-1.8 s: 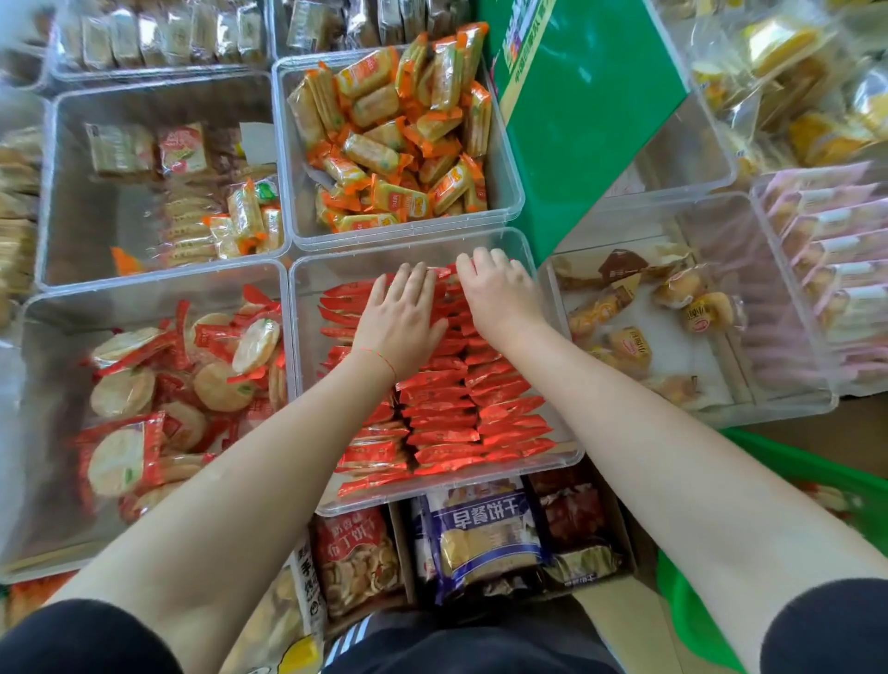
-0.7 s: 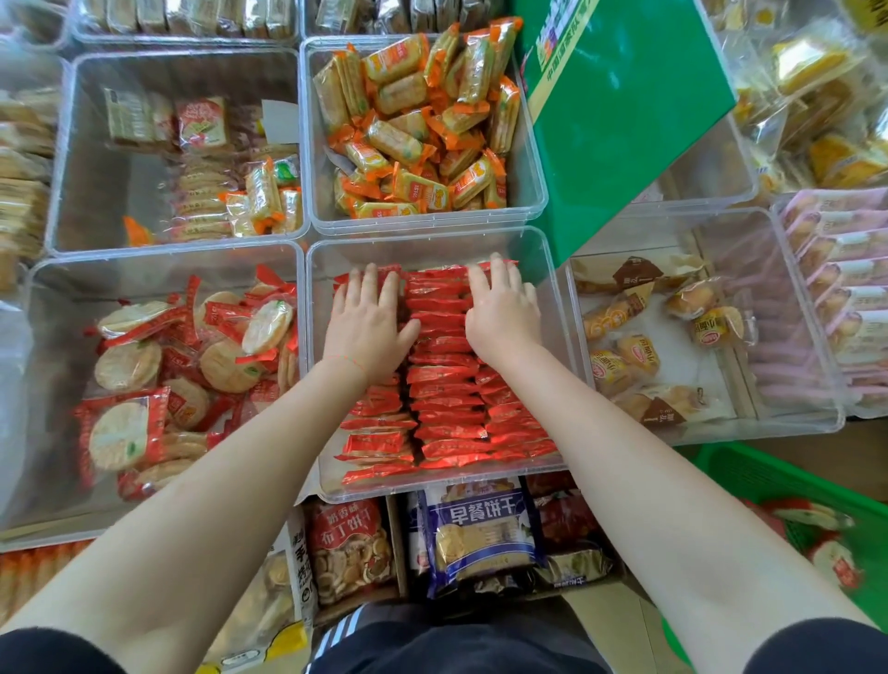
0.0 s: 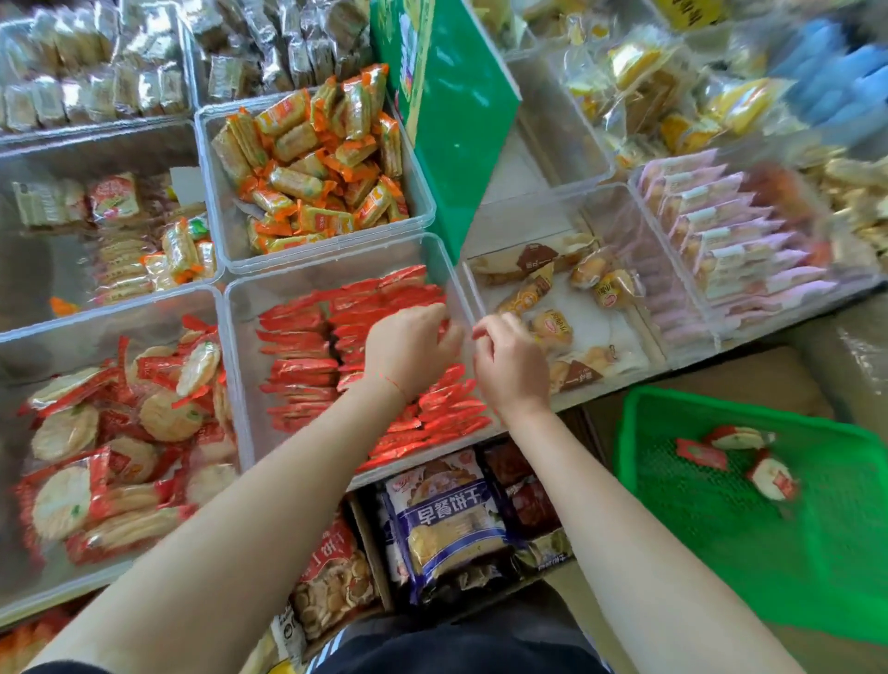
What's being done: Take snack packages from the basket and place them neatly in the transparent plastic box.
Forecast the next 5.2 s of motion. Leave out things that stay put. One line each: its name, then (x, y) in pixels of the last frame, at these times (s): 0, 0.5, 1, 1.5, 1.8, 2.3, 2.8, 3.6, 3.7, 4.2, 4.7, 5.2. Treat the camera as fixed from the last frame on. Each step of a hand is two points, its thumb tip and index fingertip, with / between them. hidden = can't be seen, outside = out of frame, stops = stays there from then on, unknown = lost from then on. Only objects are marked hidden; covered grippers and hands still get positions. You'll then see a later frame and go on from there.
red-edged round rice cracker packet: (740, 438) (740, 438) (745, 439) (734, 439) (650, 410) (392, 415) (279, 396) (315, 397) (320, 393) (382, 381) (370, 398) (317, 461)
red-edged round rice cracker packet: (773, 478) (773, 478) (752, 471) (748, 483) (693, 431) (441, 409) (389, 357) (370, 395) (348, 393) (362, 390) (375, 387) (387, 385)
left hand: (451, 319)/(439, 336) (714, 466)/(708, 445) (741, 454)/(743, 429) (737, 439)/(729, 439) (661, 427)/(657, 411) (386, 402)/(399, 392) (265, 369)/(298, 360) (315, 408)/(317, 389) (324, 405)/(326, 387) (322, 468)/(324, 447) (323, 457)/(316, 424) (306, 432)/(310, 435)
right hand: (490, 334)/(480, 338) (749, 477)/(765, 467) (744, 478)/(782, 466) (761, 469)/(745, 466) (708, 412)/(675, 403) (433, 384)/(425, 383) (393, 335)/(387, 345) (329, 363)/(334, 349) (312, 401)/(318, 385) (378, 395)/(385, 364) (375, 420)/(377, 375) (313, 473)/(307, 449)

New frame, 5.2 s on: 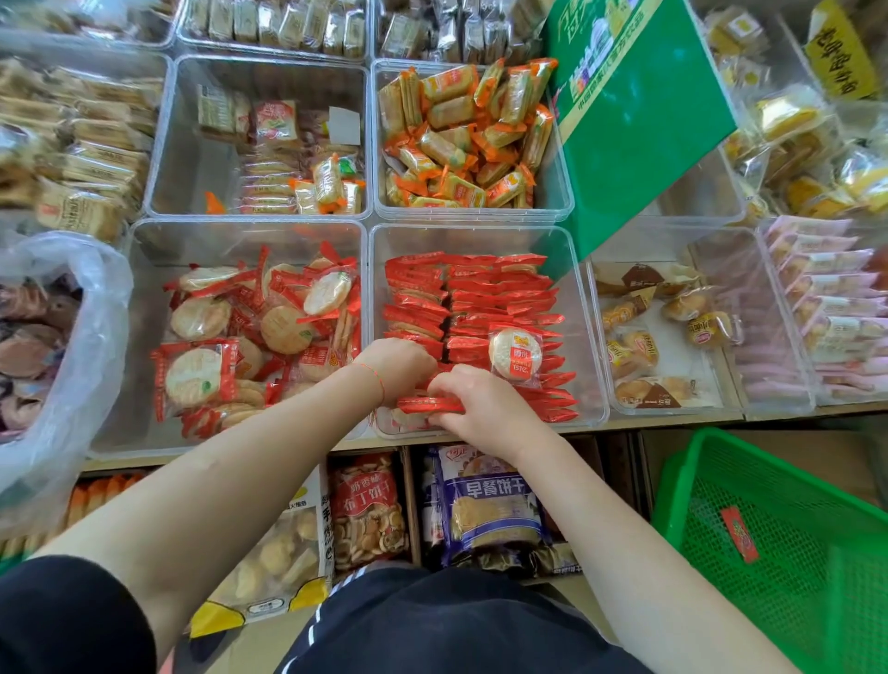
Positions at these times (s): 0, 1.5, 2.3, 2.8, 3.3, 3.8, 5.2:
red-edged round rice cracker packet: (516, 354) (519, 346) (571, 351) (511, 398) (485, 405) (471, 408) (473, 408)
left hand: (414, 377)/(415, 381) (425, 399)/(411, 401) (477, 403)/(474, 400) (459, 385)/(465, 391) (477, 387)/(474, 385) (470, 383)/(463, 387) (467, 382)/(467, 389)
right hand: (431, 414)/(425, 391) (495, 336)/(509, 336) (566, 352)/(579, 341) (520, 409)/(508, 397) (486, 406)/(486, 390) (475, 409)/(470, 395) (479, 411)/(475, 400)

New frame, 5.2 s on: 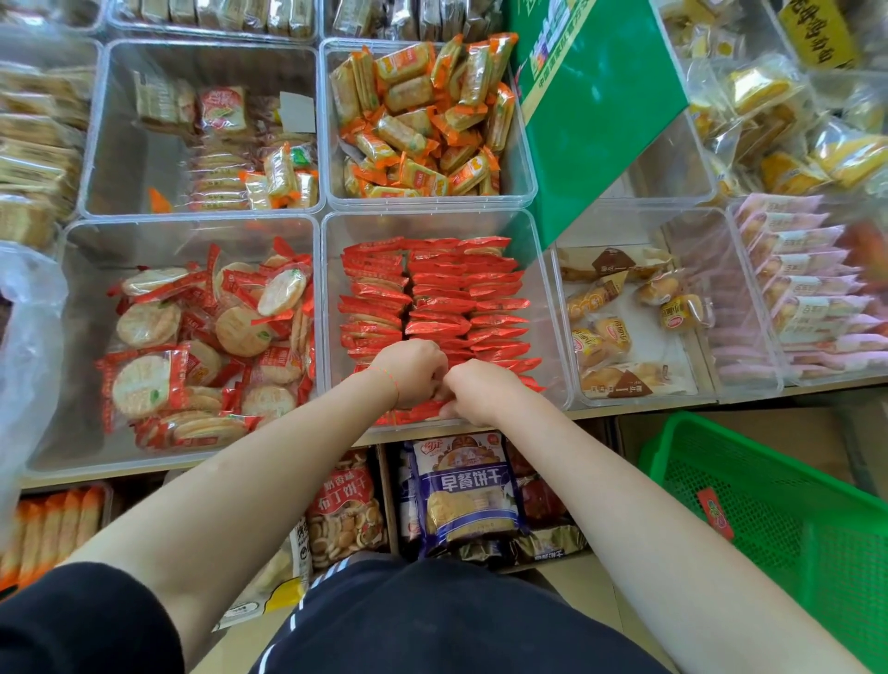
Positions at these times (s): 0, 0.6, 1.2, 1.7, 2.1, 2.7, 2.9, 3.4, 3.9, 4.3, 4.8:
left hand: (431, 378)/(431, 386) (440, 386)/(428, 400) (432, 384)/(425, 388) (437, 379)/(429, 384) (455, 375)/(447, 364) (471, 400)/(468, 342) (414, 321)/(416, 279) (410, 291)/(397, 263) (400, 292)/(378, 253) (421, 270)/(416, 239) (401, 290)/(387, 258)
right hand: (442, 409)/(439, 397) (455, 405)/(457, 399) (451, 405)/(452, 396) (449, 408)/(467, 392) (461, 383)/(472, 375) (487, 390)/(488, 354) (481, 334)/(483, 307) (428, 309)/(420, 291) (414, 289)/(442, 246) (443, 291)/(460, 256) (416, 298)/(428, 258)

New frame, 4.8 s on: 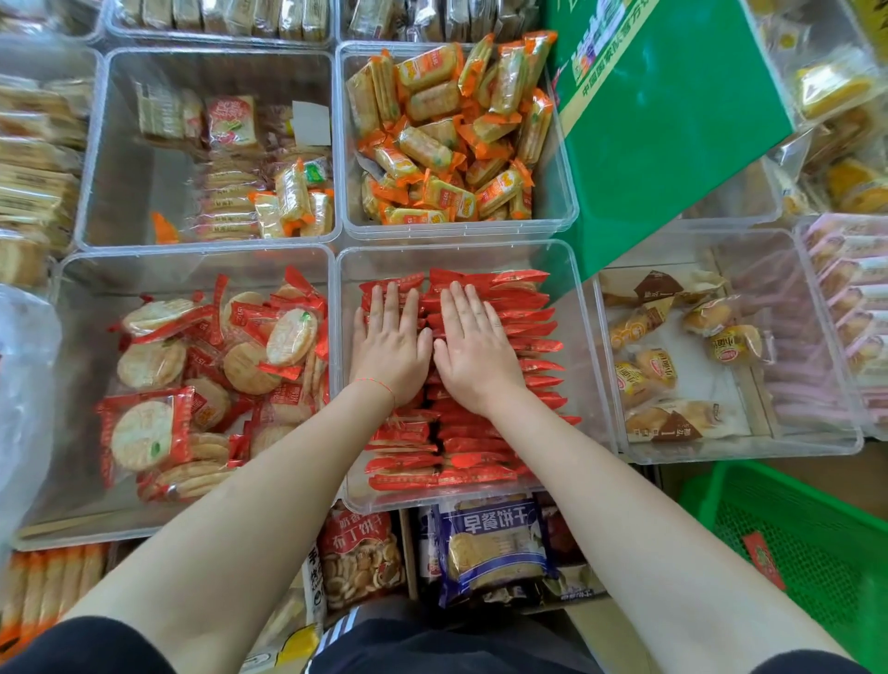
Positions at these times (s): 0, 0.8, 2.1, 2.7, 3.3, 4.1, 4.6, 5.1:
left hand: (424, 326)/(408, 287) (422, 374)/(413, 338) (435, 467)/(417, 445) (427, 457)/(420, 438) (386, 424)/(388, 440) (391, 421)/(407, 415) (387, 417)/(401, 430) (369, 416)/(378, 428)
right hand: (441, 335)/(454, 289) (466, 379)/(468, 348) (478, 447)/(467, 445) (478, 447)/(466, 448) (461, 429)/(460, 424) (494, 419)/(487, 418) (489, 423)/(484, 428) (417, 435)/(423, 413)

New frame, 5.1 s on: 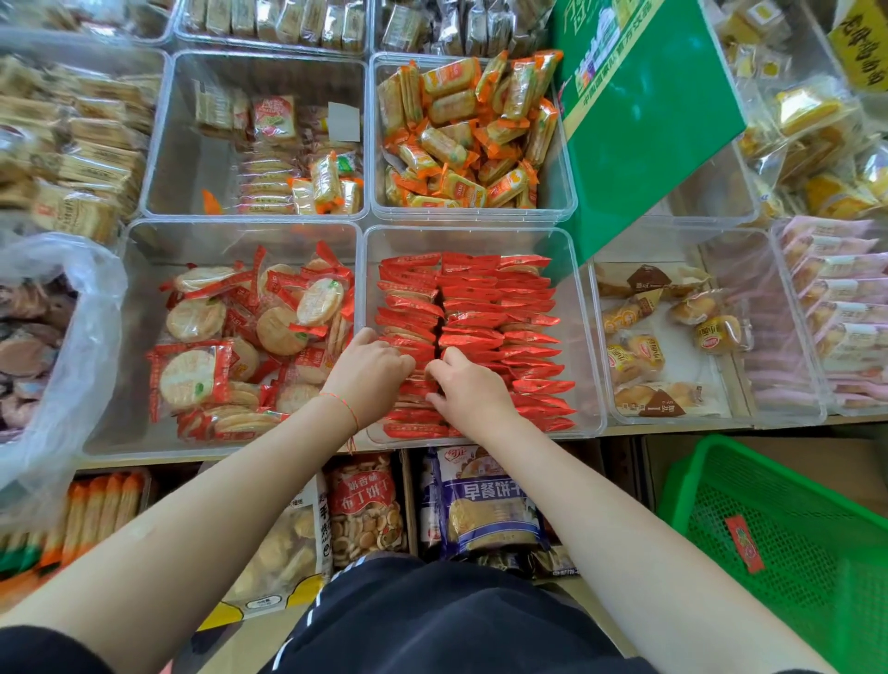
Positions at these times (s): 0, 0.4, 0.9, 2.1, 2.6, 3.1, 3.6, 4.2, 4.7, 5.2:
left hand: (387, 371)/(395, 381) (395, 389)/(389, 385) (376, 368)/(399, 368) (403, 370)/(405, 383) (390, 370)/(395, 388) (413, 346)/(418, 345) (392, 336)/(399, 343) (395, 334)/(402, 338) (399, 334)/(401, 344) (444, 354)/(415, 300)
right hand: (429, 391)/(434, 373) (435, 379)/(441, 383) (437, 379)/(434, 374) (436, 379)/(433, 381) (431, 380)/(429, 386) (488, 356)/(482, 348) (486, 352)/(483, 347) (479, 340)/(481, 335) (497, 332)/(486, 338) (486, 352)/(480, 359)

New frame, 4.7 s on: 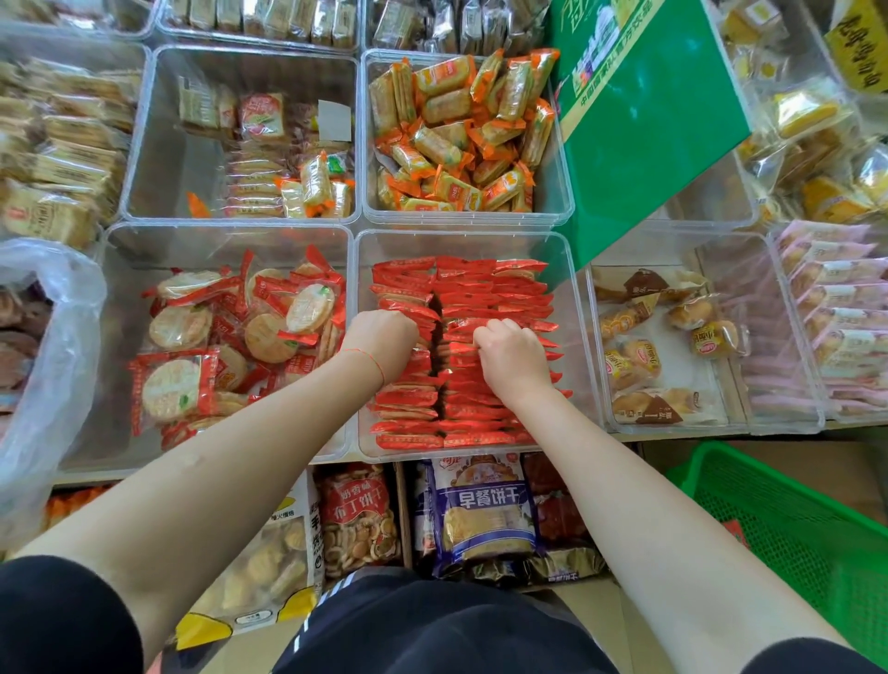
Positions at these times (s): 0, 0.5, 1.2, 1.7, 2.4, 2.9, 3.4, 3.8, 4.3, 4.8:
left hand: (392, 342)/(394, 353) (439, 363)/(408, 306) (440, 358)/(433, 348) (457, 324)/(468, 346) (419, 312)/(410, 273) (428, 322)/(406, 298) (416, 280)/(405, 282) (429, 319)/(414, 279) (456, 330)/(460, 284) (470, 353)/(468, 310)
right hand: (493, 340)/(481, 346) (481, 361)/(475, 368) (471, 337)/(464, 341) (492, 364)/(489, 333) (434, 320)/(457, 284) (454, 312)/(476, 279) (452, 312)/(474, 278) (445, 329)/(459, 290) (502, 300)/(516, 264) (501, 293)/(506, 266)

